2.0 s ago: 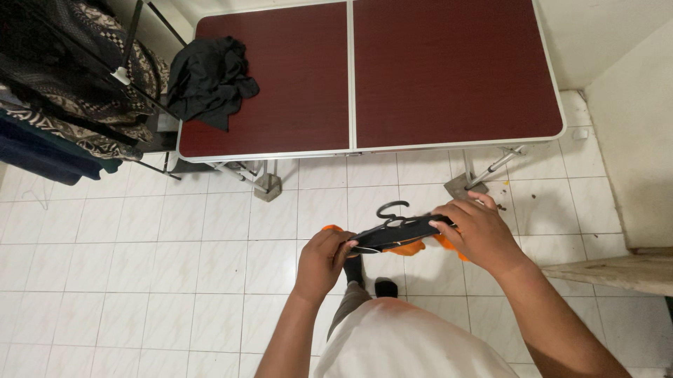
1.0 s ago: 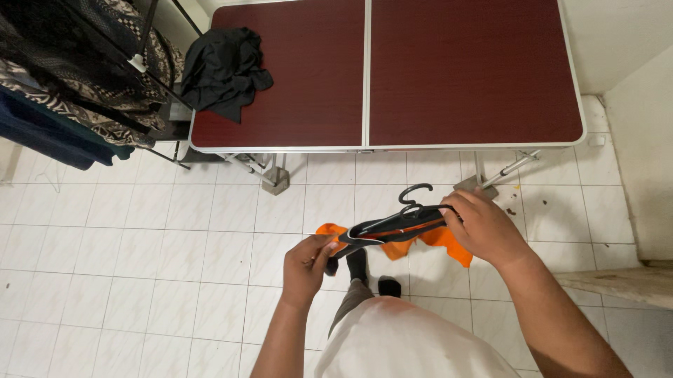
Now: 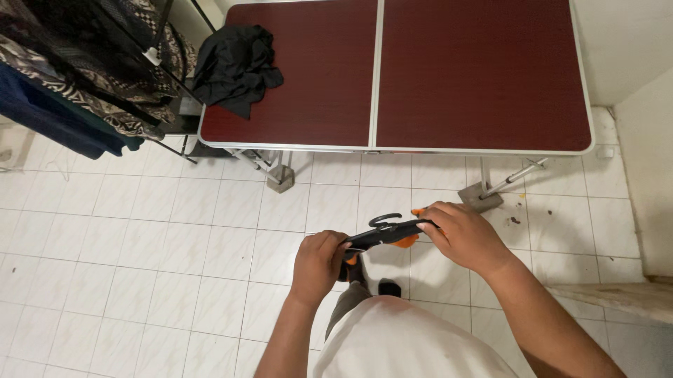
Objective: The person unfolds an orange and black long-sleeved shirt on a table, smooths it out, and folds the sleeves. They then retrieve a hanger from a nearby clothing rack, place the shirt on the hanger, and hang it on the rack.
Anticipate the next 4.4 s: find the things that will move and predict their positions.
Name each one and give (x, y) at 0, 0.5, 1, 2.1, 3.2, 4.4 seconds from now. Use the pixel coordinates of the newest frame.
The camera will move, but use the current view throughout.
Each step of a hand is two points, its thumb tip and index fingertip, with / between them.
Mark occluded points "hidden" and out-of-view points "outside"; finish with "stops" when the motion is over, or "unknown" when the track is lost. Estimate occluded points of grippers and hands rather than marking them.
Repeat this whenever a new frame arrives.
orange and black long-sleeved shirt: (389, 236) (357, 247) (287, 260) (195, 258) (53, 264) outside
black plastic hanger: (385, 226) (348, 235) (271, 248) (140, 248) (40, 258) outside
left hand: (348, 241)/(345, 240) (309, 256)/(307, 254) (242, 279)/(241, 274) (189, 359)/(192, 358) (21, 286)/(31, 290) outside
right hand: (420, 225)/(424, 220) (383, 233)/(384, 222) (307, 234)/(312, 229) (160, 236)/(171, 231) (66, 229)/(71, 222) outside

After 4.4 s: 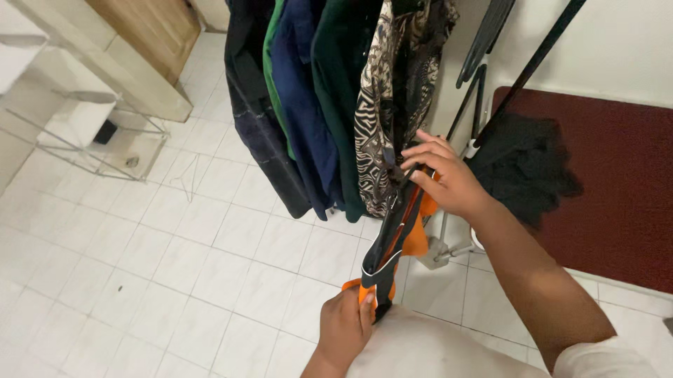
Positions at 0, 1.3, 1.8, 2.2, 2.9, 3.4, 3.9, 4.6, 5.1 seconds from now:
orange and black long-sleeved shirt: (393, 247) (377, 169) (393, 128) (400, 77) outside outside outside outside outside
black plastic hanger: (396, 205) (376, 126) (402, 38) outside outside outside outside outside outside
left hand: (369, 295)/(366, 296) (380, 225)/(365, 212) (394, 185)/(383, 170) (397, 132)/(387, 101) (438, 65)/(441, 18) (446, 43)/outside (446, 36)/outside (440, 37)/outside outside
right hand: (410, 175)/(405, 169) (366, 169)/(365, 161) (387, 91)/(383, 84) (410, 19)/(408, 11) outside outside outside outside outside

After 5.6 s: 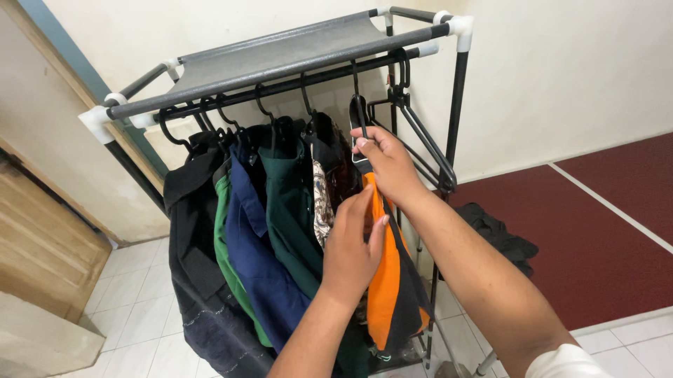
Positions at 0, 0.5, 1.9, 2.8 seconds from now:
orange and black long-sleeved shirt: (389, 268) (393, 272) (386, 288) (315, 274)
black plastic hanger: (359, 105) (354, 108) (354, 136) (304, 187)
left hand: (385, 218)/(369, 186) (387, 211)/(377, 180) (390, 245)/(368, 210) outside/(186, 377)
right hand: (360, 141)/(351, 135) (359, 140)/(349, 134) (371, 180)/(362, 171) (244, 363)/(246, 339)

